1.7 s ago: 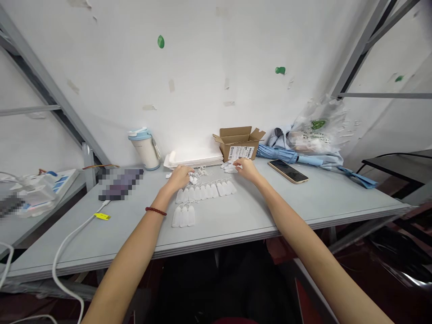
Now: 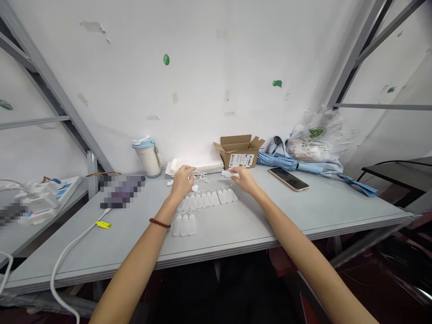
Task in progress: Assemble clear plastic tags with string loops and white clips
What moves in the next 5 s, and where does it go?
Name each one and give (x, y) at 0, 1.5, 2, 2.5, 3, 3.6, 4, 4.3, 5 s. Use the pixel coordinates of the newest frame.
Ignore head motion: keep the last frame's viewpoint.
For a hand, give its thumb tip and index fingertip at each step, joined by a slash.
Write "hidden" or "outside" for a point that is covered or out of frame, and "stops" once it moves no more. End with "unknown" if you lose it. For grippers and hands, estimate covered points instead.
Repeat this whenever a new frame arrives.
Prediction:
small translucent plastic bottle: (229, 174) (210, 196) (209, 195) (210, 199) (207, 201) (210, 198) (207, 204) (203, 212) (214, 281)
small white plastic nozzle insert: hidden (200, 193) (201, 193) (204, 195) hidden hidden hidden hidden (204, 222)
left hand: (192, 174)/(198, 169) (202, 189)/(204, 193) (205, 192)/(203, 191) (207, 194)/(208, 197) (211, 196)/(206, 204) (211, 204)/(212, 201) (213, 214)/(214, 205) (204, 216)/(207, 210) (200, 299)/(211, 289)
right hand: (232, 176)/(228, 172) (215, 199)/(212, 195) (214, 199)/(212, 195) (215, 198)/(211, 194) (210, 205)/(208, 196) (211, 199)/(212, 197) (207, 202)/(207, 203) (205, 208)/(204, 213) (215, 222)/(213, 223)

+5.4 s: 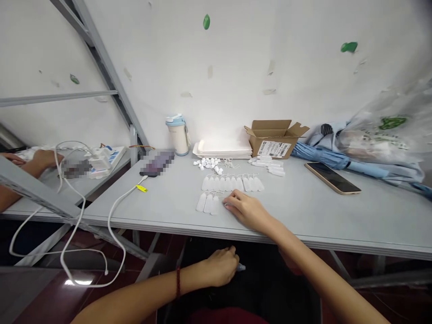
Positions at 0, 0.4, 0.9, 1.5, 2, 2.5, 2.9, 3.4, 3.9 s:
small translucent plastic bottle: (241, 267) (261, 228) (232, 189) (230, 188) (234, 187) (238, 184) (241, 184) (238, 185) (233, 193)
small white plastic nozzle insert: (231, 200) (236, 193) (242, 184) (239, 183) (241, 181) (242, 182) (245, 181) (244, 182) (240, 186)
left hand: (234, 272)/(237, 268) (264, 240)/(262, 235) (235, 195)/(231, 195) (233, 194)/(229, 188) (237, 192)/(231, 190) (237, 188)/(240, 185) (234, 183)/(239, 187) (240, 188)/(240, 191) (228, 186)/(227, 194)
right hand: (229, 206)/(225, 205) (238, 190)/(238, 193) (240, 185)/(239, 184) (242, 180)/(235, 183) (243, 180)/(240, 180) (245, 179)/(244, 180) (248, 177)/(248, 178) (245, 182)/(246, 180) (242, 185)/(243, 184)

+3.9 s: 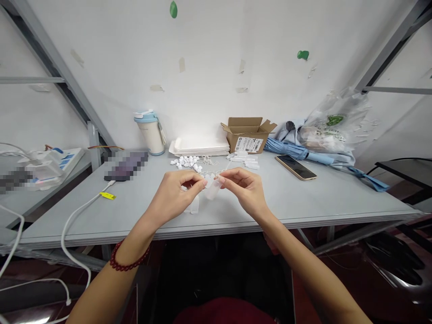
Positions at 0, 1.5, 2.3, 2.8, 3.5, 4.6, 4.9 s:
small translucent plastic bottle: (212, 188) (209, 200) (211, 197) (209, 196) (212, 190) (208, 189) (209, 185)
small white plastic nozzle insert: (217, 180) (212, 189) hidden hidden hidden hidden hidden
left hand: (206, 181)/(206, 190) (206, 192)/(208, 193) (154, 218)/(147, 222) unknown
right hand: (220, 180)/(221, 178) (211, 188)/(213, 188) (213, 185)/(214, 186) (211, 186)/(212, 186) (218, 181)/(217, 177) stops

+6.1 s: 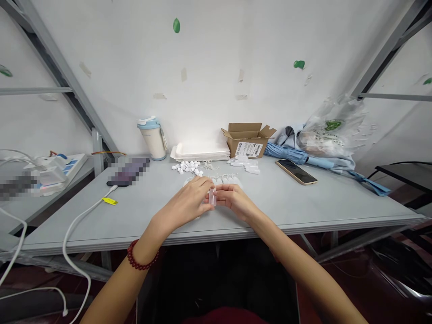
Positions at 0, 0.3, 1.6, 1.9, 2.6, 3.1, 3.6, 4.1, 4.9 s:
small translucent plastic bottle: (212, 197) (209, 203) (203, 207) stops
left hand: (211, 202)/(217, 195) (211, 210)/(214, 197) (203, 216)/(205, 203) (197, 221)/(202, 202) (204, 218)/(201, 203) (202, 215)/(202, 203) (191, 214)/(193, 193) (185, 223)/(175, 211) (188, 216)/(173, 208)
right hand: (212, 193)/(210, 194) (210, 199)/(212, 209) (207, 211)/(205, 205) (204, 219)/(205, 206) (202, 218)/(205, 206) (201, 218)/(204, 202) stops

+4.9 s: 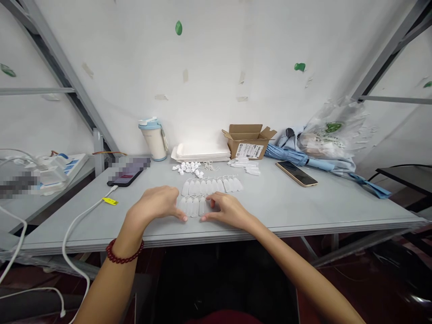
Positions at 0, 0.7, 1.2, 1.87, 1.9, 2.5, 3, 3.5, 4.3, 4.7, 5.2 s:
small translucent plastic bottle: hidden (236, 162) (235, 163) (236, 162) (236, 162) (222, 163) (219, 166) (217, 168) (216, 170) (211, 187) (216, 192)
small white plastic nozzle insert: hidden hidden hidden hidden hidden (210, 160) (212, 161) (213, 163) (216, 165) (214, 181) hidden
left hand: (189, 217)/(173, 209) (196, 165)/(205, 163) (194, 171)/(206, 165) (194, 166)/(205, 157) (195, 165)/(204, 156) (216, 158)/(215, 162) (217, 162)/(215, 162) (216, 161)/(214, 164) (219, 164)/(215, 169) (212, 183)/(214, 183) (220, 200)/(223, 188)
right hand: (202, 218)/(207, 203) (243, 162)/(237, 159) (242, 166)/(235, 161) (241, 164)/(236, 159) (240, 163)/(235, 158) (224, 167)/(222, 163) (222, 170)/(219, 167) (221, 170)/(219, 167) (217, 172)/(214, 168) (215, 188)/(213, 185) (217, 189)/(216, 189)

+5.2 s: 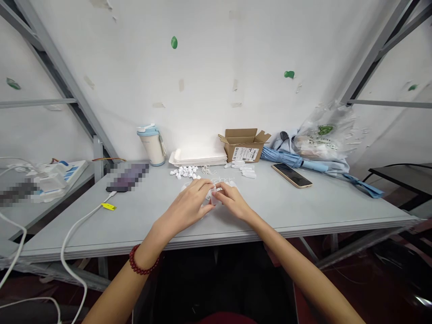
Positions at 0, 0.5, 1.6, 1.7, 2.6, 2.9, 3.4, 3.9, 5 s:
small translucent plastic bottle: (212, 195) (210, 206) (206, 208) stops
left hand: (215, 203)/(218, 190) (209, 210)/(212, 201) (205, 214)/(209, 204) (205, 214)/(209, 204) (199, 169)/(204, 171) (196, 169)/(205, 167) (200, 174)/(210, 174) (201, 175)/(211, 175) (201, 168)/(208, 162)
right hand: (213, 192)/(211, 193) (210, 198)/(215, 210) (215, 204)/(214, 214) (215, 204)/(215, 214) (232, 161)/(230, 162) (235, 165)/(227, 162) (234, 168)/(226, 165) (234, 168)/(226, 166) (220, 170)/(217, 166)

